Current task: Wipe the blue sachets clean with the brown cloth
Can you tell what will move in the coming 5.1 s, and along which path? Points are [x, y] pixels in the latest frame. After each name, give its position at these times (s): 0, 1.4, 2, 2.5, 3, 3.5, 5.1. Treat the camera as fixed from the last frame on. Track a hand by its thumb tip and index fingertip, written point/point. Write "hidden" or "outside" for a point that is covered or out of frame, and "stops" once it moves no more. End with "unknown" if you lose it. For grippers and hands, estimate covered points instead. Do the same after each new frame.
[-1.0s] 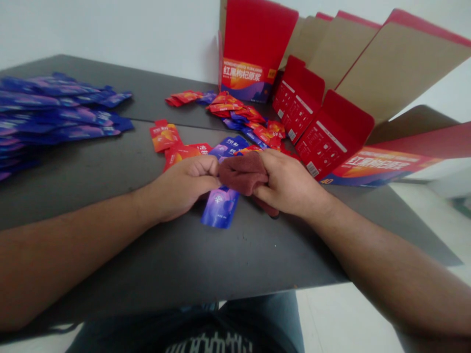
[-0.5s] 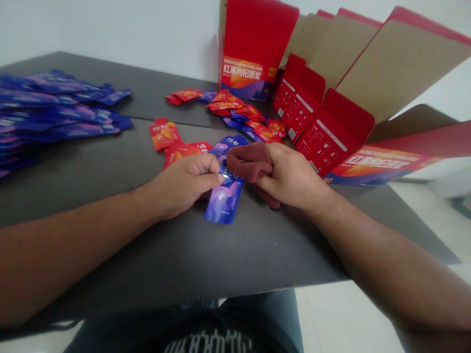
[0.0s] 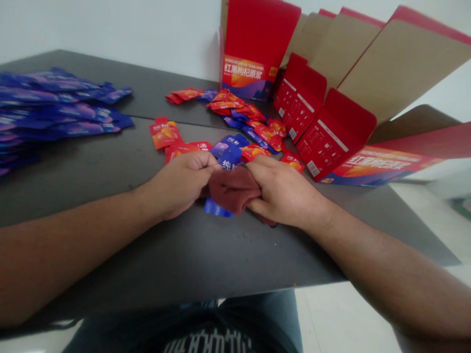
blue sachet: hidden [224, 173] [222, 184] [219, 188] [224, 172] stops
brown cloth: [235, 188] [232, 204] [245, 172] [241, 179] [233, 199] [233, 205] [234, 196]
right hand: [247, 192]/[243, 184] [248, 199]/[240, 192] [252, 184]/[247, 173] [250, 188]/[244, 177] [247, 196]/[241, 187] [248, 198]/[242, 191] [249, 194]/[242, 186]

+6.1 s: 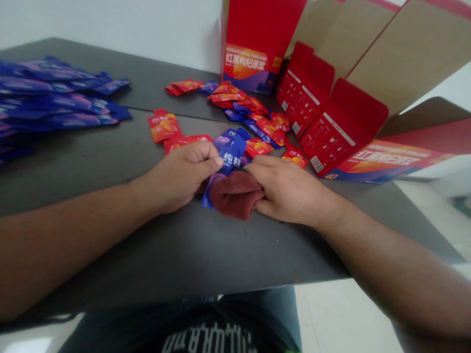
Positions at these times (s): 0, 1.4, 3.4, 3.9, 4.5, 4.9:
blue sachet: hidden [223, 180] hidden [220, 183] [227, 167] [227, 167]
brown cloth: [235, 194] [247, 168] [244, 174] [245, 171] [236, 198] [235, 198]
right hand: [251, 193]/[245, 185] [255, 179]/[250, 168] [253, 183]/[248, 173] [255, 182]/[251, 174] [251, 194]/[246, 189] [251, 194]/[246, 189]

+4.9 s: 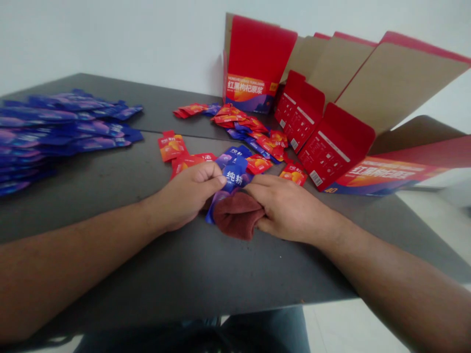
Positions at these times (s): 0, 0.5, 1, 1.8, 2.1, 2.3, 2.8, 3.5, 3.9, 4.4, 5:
blue sachet: [230, 183] [226, 198] [230, 190] [212, 206] [236, 194] [237, 197] [237, 195] [232, 178] [234, 181] [234, 174] [231, 187]
brown cloth: [238, 214] [249, 183] [257, 173] [272, 191] [277, 180] [272, 183] [261, 172] [244, 199] [241, 205] [246, 193] [233, 233]
left hand: [228, 181]/[218, 187] [229, 182]/[218, 188] [230, 181]/[217, 186] [239, 183]/[223, 216] [232, 174]/[232, 185] [234, 189]/[225, 196] [233, 187]/[225, 191] [233, 187]/[224, 189] [233, 187]/[224, 188] [232, 184]/[221, 187] [232, 183]/[221, 187]
right hand: [253, 209]/[248, 204] [256, 195]/[251, 183] [260, 184]/[257, 172] [257, 206]/[251, 195] [263, 180]/[256, 174] [256, 184]/[251, 176] [262, 183]/[260, 174] [258, 200]/[253, 195] [256, 204]/[250, 198] [256, 202]/[252, 197] [248, 219]/[239, 213]

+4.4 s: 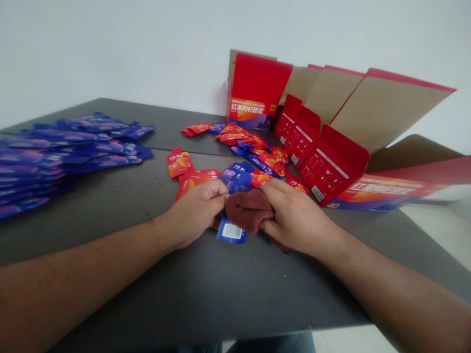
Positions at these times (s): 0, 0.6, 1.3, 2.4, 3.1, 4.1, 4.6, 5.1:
blue sachet: [237, 191] [235, 203] [236, 200] [236, 196] [235, 194] [234, 200] [235, 196] [235, 200]
brown cloth: [249, 210] [237, 250] [239, 238] [244, 220] [246, 218] [233, 247] [241, 224] [236, 240]
right hand: [259, 218]/[255, 213] [252, 235]/[242, 229] [253, 233]/[243, 225] [256, 225]/[249, 218] [256, 222]/[251, 217] [248, 236]/[240, 226] [251, 228]/[245, 220] [249, 233]/[242, 225]

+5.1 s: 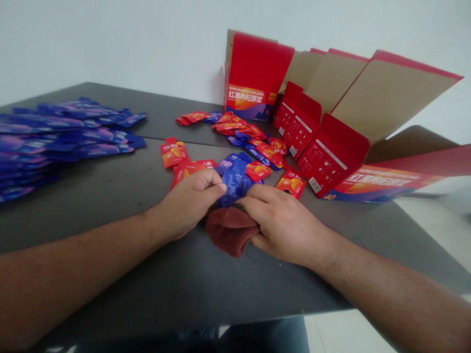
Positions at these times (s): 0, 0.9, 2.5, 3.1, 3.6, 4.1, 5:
blue sachet: [231, 190] [228, 187] [230, 193] [232, 203] [231, 202] [233, 187] [231, 195]
brown cloth: [232, 229] [240, 210] [227, 246] [254, 183] [254, 184] [242, 212] [233, 239]
right hand: [245, 223]/[238, 215] [252, 212]/[247, 206] [239, 232]/[233, 224] [259, 196]/[254, 185] [258, 198]/[253, 187] [254, 210]/[250, 203] [247, 225]/[242, 219]

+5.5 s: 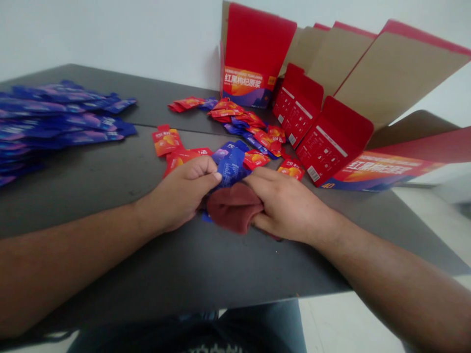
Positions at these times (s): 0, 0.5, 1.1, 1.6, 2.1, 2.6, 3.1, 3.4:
blue sachet: [227, 178] [224, 197] [223, 196] [228, 174] [228, 178] [224, 195] [226, 193] [226, 190]
brown cloth: [234, 207] [245, 182] [245, 181] [239, 196] [237, 204] [248, 178] [250, 175] [254, 170]
right hand: [250, 203]/[244, 197] [254, 192]/[248, 182] [254, 194]/[247, 183] [252, 200]/[246, 191] [253, 202]/[246, 194] [255, 190]/[249, 179] [254, 190]/[246, 179] [257, 183]/[247, 167]

